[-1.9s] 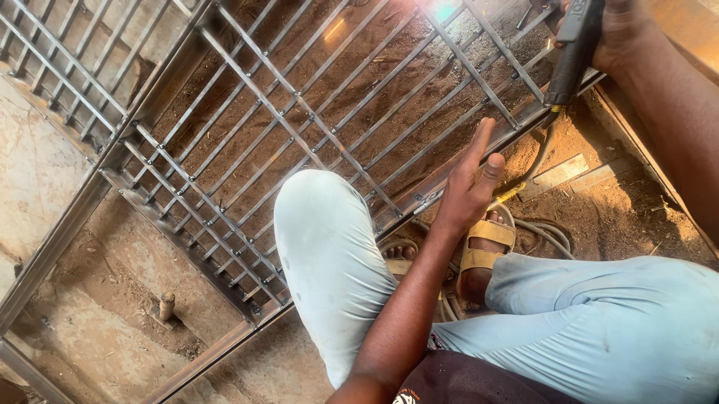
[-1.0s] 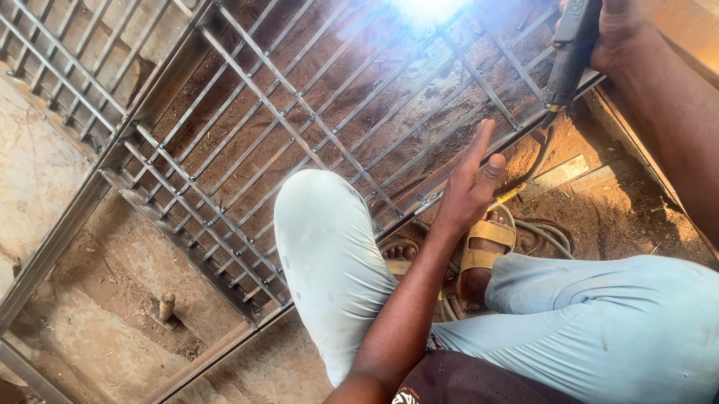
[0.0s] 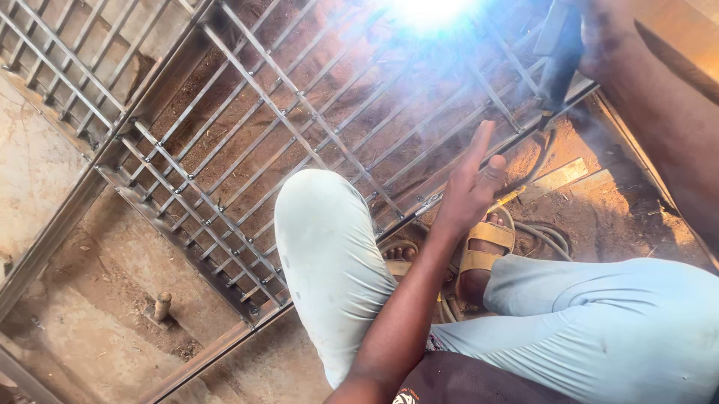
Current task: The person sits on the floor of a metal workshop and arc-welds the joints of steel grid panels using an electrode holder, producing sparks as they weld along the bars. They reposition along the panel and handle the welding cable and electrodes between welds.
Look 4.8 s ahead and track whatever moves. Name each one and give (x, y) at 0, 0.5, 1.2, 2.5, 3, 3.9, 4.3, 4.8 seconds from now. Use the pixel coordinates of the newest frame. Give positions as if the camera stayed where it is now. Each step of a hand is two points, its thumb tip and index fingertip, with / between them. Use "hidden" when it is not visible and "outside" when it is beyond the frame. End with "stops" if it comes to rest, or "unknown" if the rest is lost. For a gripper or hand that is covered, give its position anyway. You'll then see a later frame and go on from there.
black welding electrode holder: (516, 46) (466, 49) (449, 60) (448, 54) (446, 52) (442, 53) (439, 72) (437, 70)
left hand: (502, 159)/(486, 122) (462, 99)/(477, 74) (449, 102)/(468, 88) (441, 100)/(462, 86) (439, 98)/(459, 84) (435, 97)/(454, 84) (439, 121)/(451, 97) (436, 117)/(450, 99)

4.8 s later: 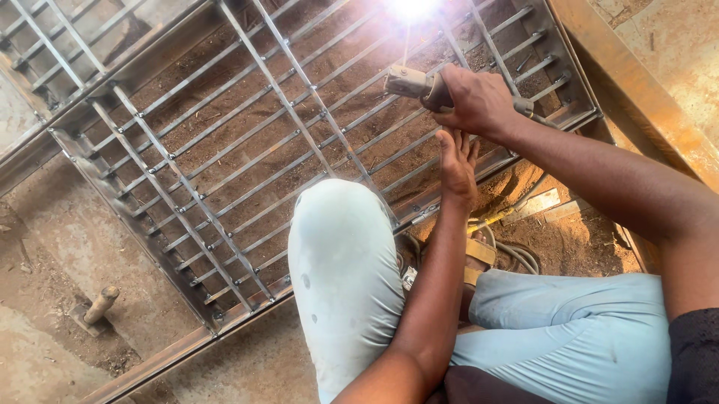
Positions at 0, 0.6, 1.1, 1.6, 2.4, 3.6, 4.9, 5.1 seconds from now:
black welding electrode holder: (440, 91) (439, 89) (438, 88) (438, 85) (438, 83) outside (486, 33) (480, 32)
left hand: (437, 133)/(444, 121) (434, 131)/(444, 115) (435, 132)/(442, 118) (431, 131)/(442, 116) (431, 127)/(440, 117) outside/(702, 95) (533, 78)/(473, 27) (523, 74)/(466, 25)
right hand: (432, 112)/(445, 92) (432, 113)/(445, 84) (430, 110)/(445, 80) (429, 112)/(438, 88) (430, 108)/(438, 85) (671, 143)/(630, 131) (472, 26)/(487, 26) (463, 24)/(482, 24)

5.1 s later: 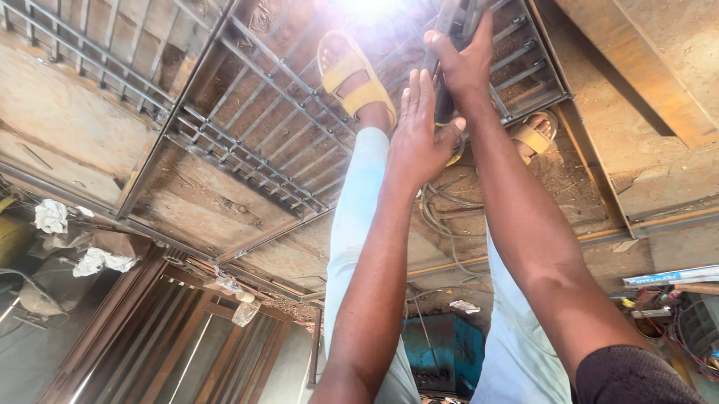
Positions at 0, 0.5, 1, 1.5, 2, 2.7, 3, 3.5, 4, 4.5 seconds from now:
black welding electrode holder: (455, 28) (452, 38) (453, 32) (453, 33) (452, 33) (449, 34) (450, 35) (449, 36) (451, 36) (463, 40)
right hand: (433, 37)/(464, 1) (433, 42)/(456, 7) (436, 38)/(462, 3) (437, 37)/(459, 12) (436, 37)/(459, 9) (437, 32)/(460, 5) (436, 30)/(458, 6) (437, 32)/(458, 11) (439, 30)/(465, 6) (459, 25)/(479, 10)

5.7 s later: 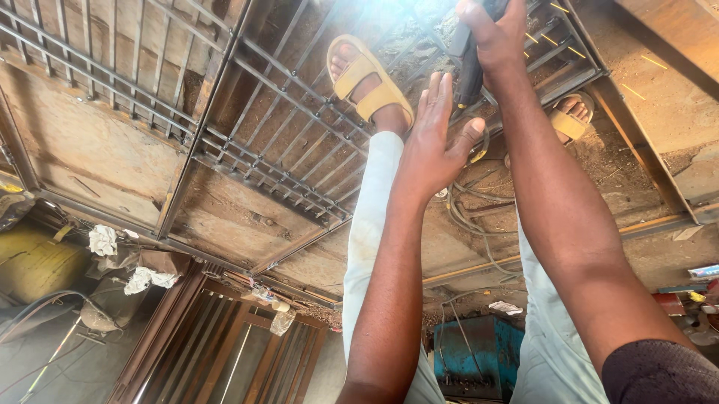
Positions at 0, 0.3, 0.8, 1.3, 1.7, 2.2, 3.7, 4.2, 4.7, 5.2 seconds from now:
black welding electrode holder: (474, 28) (474, 25) (472, 26) (471, 26) (469, 26) (474, 20) (417, 21) stops
left hand: (480, 125)/(443, 75) (481, 124)/(444, 75) (481, 126)/(443, 76) (480, 125)/(444, 76) (479, 125)/(442, 75) (472, 109)/(431, 67) (437, 29)/(426, 31) stops
right hand: (466, 9)/outside (467, 9)/outside (465, 7)/outside (466, 6)/outside (464, 6)/outside (445, 35)/outside (429, 38)/outside (417, 42)/outside (423, 38)/outside (417, 38)/outside

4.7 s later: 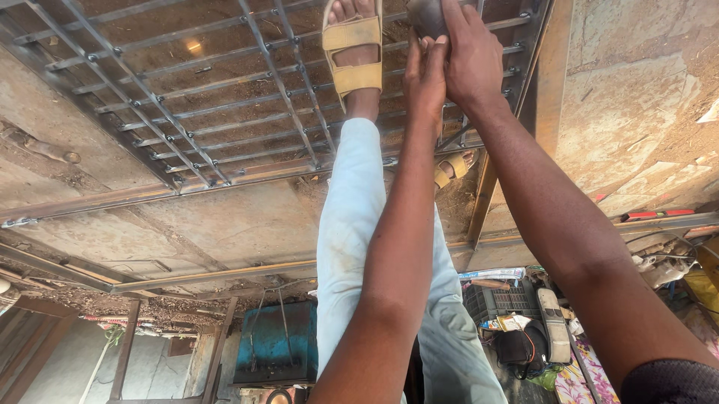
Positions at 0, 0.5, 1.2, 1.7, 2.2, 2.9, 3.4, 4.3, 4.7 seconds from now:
black welding electrode holder: (431, 17) (433, 15) (431, 14) (410, 25) (413, 23) (413, 22) (411, 19) outside outside
left hand: (444, 35)/(410, 25) (445, 36)/(410, 26) (443, 38)/(413, 27) (423, 53)/(398, 40) (426, 49)/(413, 42) (428, 47)/(401, 39) (427, 46)/(396, 37) (436, 7)/outside outside
right hand: (429, 39)/outside (426, 35)/outside (429, 39)/outside (411, 55)/outside (416, 51)/(425, 3) (415, 46)/(426, 2) (414, 45)/outside (422, 9)/outside (425, 4)/outside

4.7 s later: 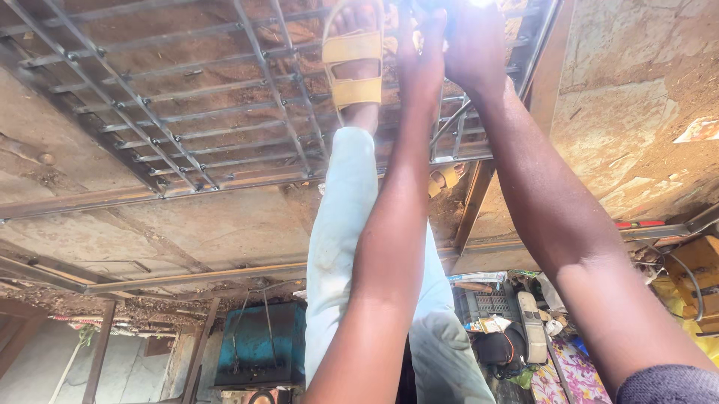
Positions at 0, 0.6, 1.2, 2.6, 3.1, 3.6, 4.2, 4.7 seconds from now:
black welding electrode holder: (434, 7) (429, 5) (427, 1) (430, 2) (439, 4) (478, 8) outside outside
left hand: (440, 16)/outside (435, 19)/outside (437, 19)/outside (440, 14)/outside (440, 12)/outside (475, 5)/outside outside outside
right hand: (426, 21)/(435, 8) (420, 22)/(431, 4) (421, 20)/outside (427, 14)/outside (422, 14)/outside (455, 7)/outside (457, 1)/outside (456, 2)/outside

